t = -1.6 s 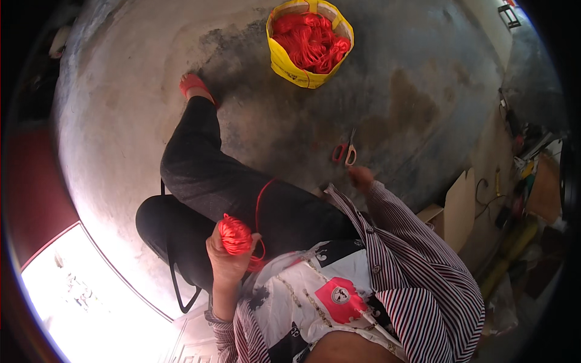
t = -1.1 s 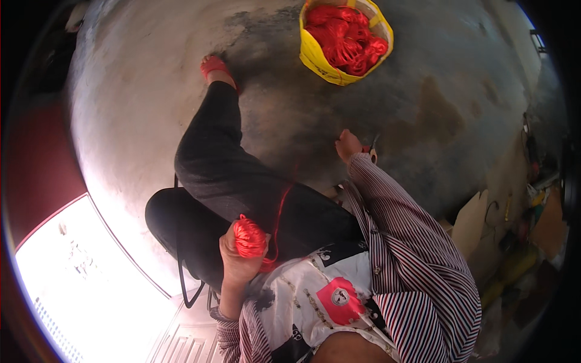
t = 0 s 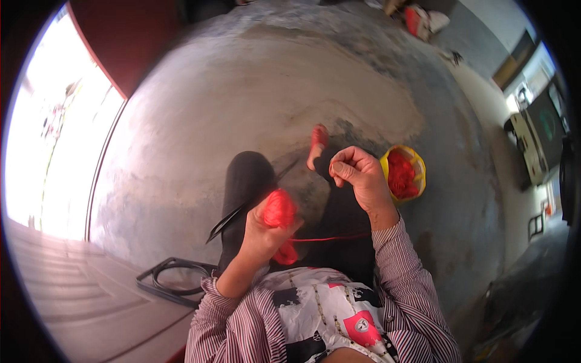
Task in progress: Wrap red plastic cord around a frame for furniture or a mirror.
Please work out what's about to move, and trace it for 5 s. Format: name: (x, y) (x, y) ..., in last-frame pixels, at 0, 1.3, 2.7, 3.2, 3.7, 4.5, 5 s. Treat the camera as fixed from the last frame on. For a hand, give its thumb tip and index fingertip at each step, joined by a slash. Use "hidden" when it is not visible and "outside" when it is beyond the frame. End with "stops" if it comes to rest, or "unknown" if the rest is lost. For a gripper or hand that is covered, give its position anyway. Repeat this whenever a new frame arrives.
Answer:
bundle of red plastic cord: (280, 218) (268, 214) (283, 216) (266, 213) (266, 218) (270, 217) (278, 221)
left hand: (300, 222)/(294, 211) (279, 204)/(275, 202) (286, 224)/(278, 213) (275, 209)/(272, 197) (267, 205)/(266, 196) (268, 200)/(270, 194) (283, 221)/(282, 210)
right hand: (337, 162)/(336, 163) (303, 203)/(293, 208) (295, 232)/(278, 197) (298, 217)/(300, 215) (296, 202)/(299, 204) (295, 210)/(298, 207) (298, 188)/(299, 194)

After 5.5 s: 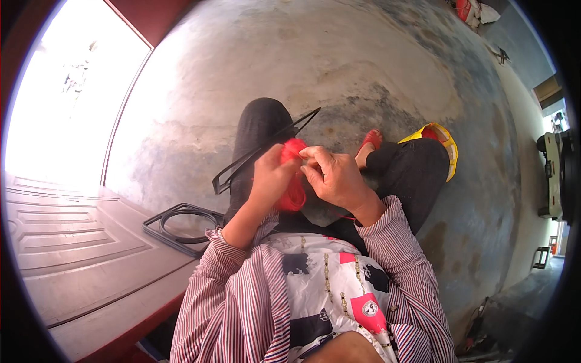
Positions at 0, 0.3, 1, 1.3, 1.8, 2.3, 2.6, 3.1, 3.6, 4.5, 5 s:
bundle of red plastic cord: (292, 174) (290, 174) (308, 185) (301, 161) (299, 166) (300, 176) (318, 175) (342, 157) (432, 117) (327, 173) (328, 180)
left hand: (297, 161)/(295, 158) (292, 155)/(293, 150) (300, 194)/(300, 182) (301, 168)/(298, 158) (302, 161)/(302, 150) (311, 178)/(314, 158) (310, 169)/(327, 160) (308, 162)/(332, 176) (298, 172)/(301, 181) (288, 174)/(285, 175) (196, 144)/(198, 143)
right hand: (302, 169)/(308, 164) (306, 172)/(308, 170) (306, 163)/(310, 167) (307, 168)/(308, 146) (314, 157)/(315, 130) (319, 161)/(307, 137) (313, 158)/(310, 134) (340, 136)/(334, 132) (444, 89)/(443, 98) (308, 166)/(305, 155) (309, 181)/(309, 175)

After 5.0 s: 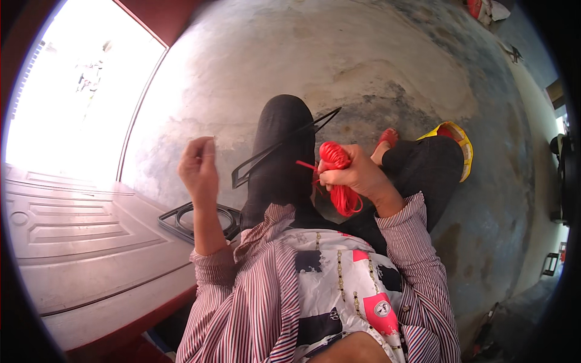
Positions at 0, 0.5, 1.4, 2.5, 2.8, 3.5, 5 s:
bundle of red plastic cord: (340, 178) (345, 170) (365, 157) (385, 149) (391, 149) (303, 176) (308, 157)
black square frame with inner ring: (281, 144) (284, 156) (289, 138) (291, 143) (302, 145) (313, 143) (320, 141)
left hand: (210, 142)/(212, 141) (233, 170)/(240, 167) (230, 146)/(237, 132) (209, 116)/(241, 105) (221, 137)/(255, 132) (276, 152)/(281, 141) (287, 155)/(290, 154)
right hand: (322, 179)/(322, 173) (329, 159)/(328, 155) (356, 143)/(357, 138) (373, 134)/(376, 133) (381, 134)/(384, 134) (290, 159)/(288, 155) (291, 145)/(296, 142)

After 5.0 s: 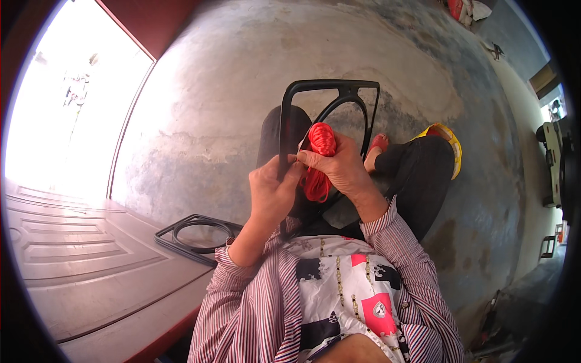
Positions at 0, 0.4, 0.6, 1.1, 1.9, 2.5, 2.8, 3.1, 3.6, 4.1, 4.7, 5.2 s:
bundle of red plastic cord: (319, 163) (328, 158) (324, 163) (322, 165) (437, 209) (349, 175) (330, 162) (332, 170) (335, 165) (405, 206) (419, 196) (335, 163)
black square frame with inner ring: (329, 147) (318, 144) (316, 143) (348, 168) (327, 153) (327, 156) (350, 158) (349, 161) (364, 175) (335, 160) (334, 158) (341, 161)
left hand: (297, 162)/(299, 161) (288, 159)/(287, 158) (287, 162)/(287, 151) (313, 184)/(322, 158) (285, 161)/(284, 161) (294, 165)/(294, 157) (310, 169)/(321, 147) (309, 173)/(319, 148) (316, 192)/(328, 166) (295, 170)/(294, 161) (295, 163)/(295, 160) (300, 169)/(305, 162)
right hand: (302, 152)/(306, 149) (350, 137)/(329, 127) (330, 148)/(328, 115) (331, 130)/(315, 133) (488, 196)/(453, 194) (352, 174)/(342, 141) (332, 147)/(330, 135) (337, 143)/(331, 140) (352, 123)/(334, 123) (442, 184)/(408, 168) (434, 177)/(424, 153) (317, 165)/(332, 149)

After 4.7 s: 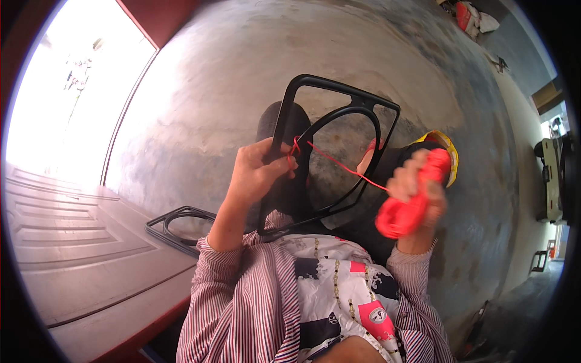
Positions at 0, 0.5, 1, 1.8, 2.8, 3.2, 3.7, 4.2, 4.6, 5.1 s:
bundle of red plastic cord: (413, 200) (330, 161) (409, 225) (364, 183) (321, 166) (326, 162) (328, 170) (340, 177) (340, 178) (329, 164)
left hand: (290, 159)/(291, 155) (296, 165)/(301, 158) (274, 155)/(275, 150) (283, 160)/(279, 145) (289, 169)/(289, 157) (293, 172)/(294, 159) (291, 170)/(291, 158) (294, 169)/(288, 157) (292, 167)/(289, 157) (296, 172)/(302, 160)
right hand: (429, 182)/(421, 157) (312, 162)/(328, 147) (431, 235)/(426, 201) (353, 176)/(358, 165) (306, 162)/(311, 148) (306, 163)/(315, 154) (314, 169)/(317, 154) (327, 184)/(327, 174) (328, 163)/(331, 163) (302, 157)/(310, 161)

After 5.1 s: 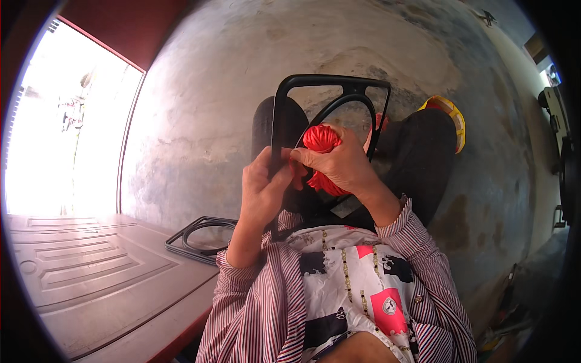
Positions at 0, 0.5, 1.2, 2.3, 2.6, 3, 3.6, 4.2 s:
bundle of red plastic cord: (323, 154) (321, 155) (359, 157) (315, 161) (312, 155) (314, 149) (461, 187) (334, 163)
black square frame with inner ring: (329, 150) (325, 148) (319, 148) (321, 146) (331, 148) (352, 160) (324, 150) (291, 149)
left hand: (291, 169)/(295, 155) (302, 173)/(293, 163) (286, 156)/(283, 157) (282, 155)/(284, 146) (297, 158)/(300, 128) (301, 178)/(310, 146) (276, 151)/(281, 153) (232, 140)/(258, 155)
right hand: (293, 152)/(304, 154) (293, 158)/(306, 156) (343, 147)/(352, 148) (333, 153)/(313, 120) (310, 127)/(304, 123) (331, 102)/(309, 105) (495, 171)/(465, 168) (331, 174)/(333, 156)

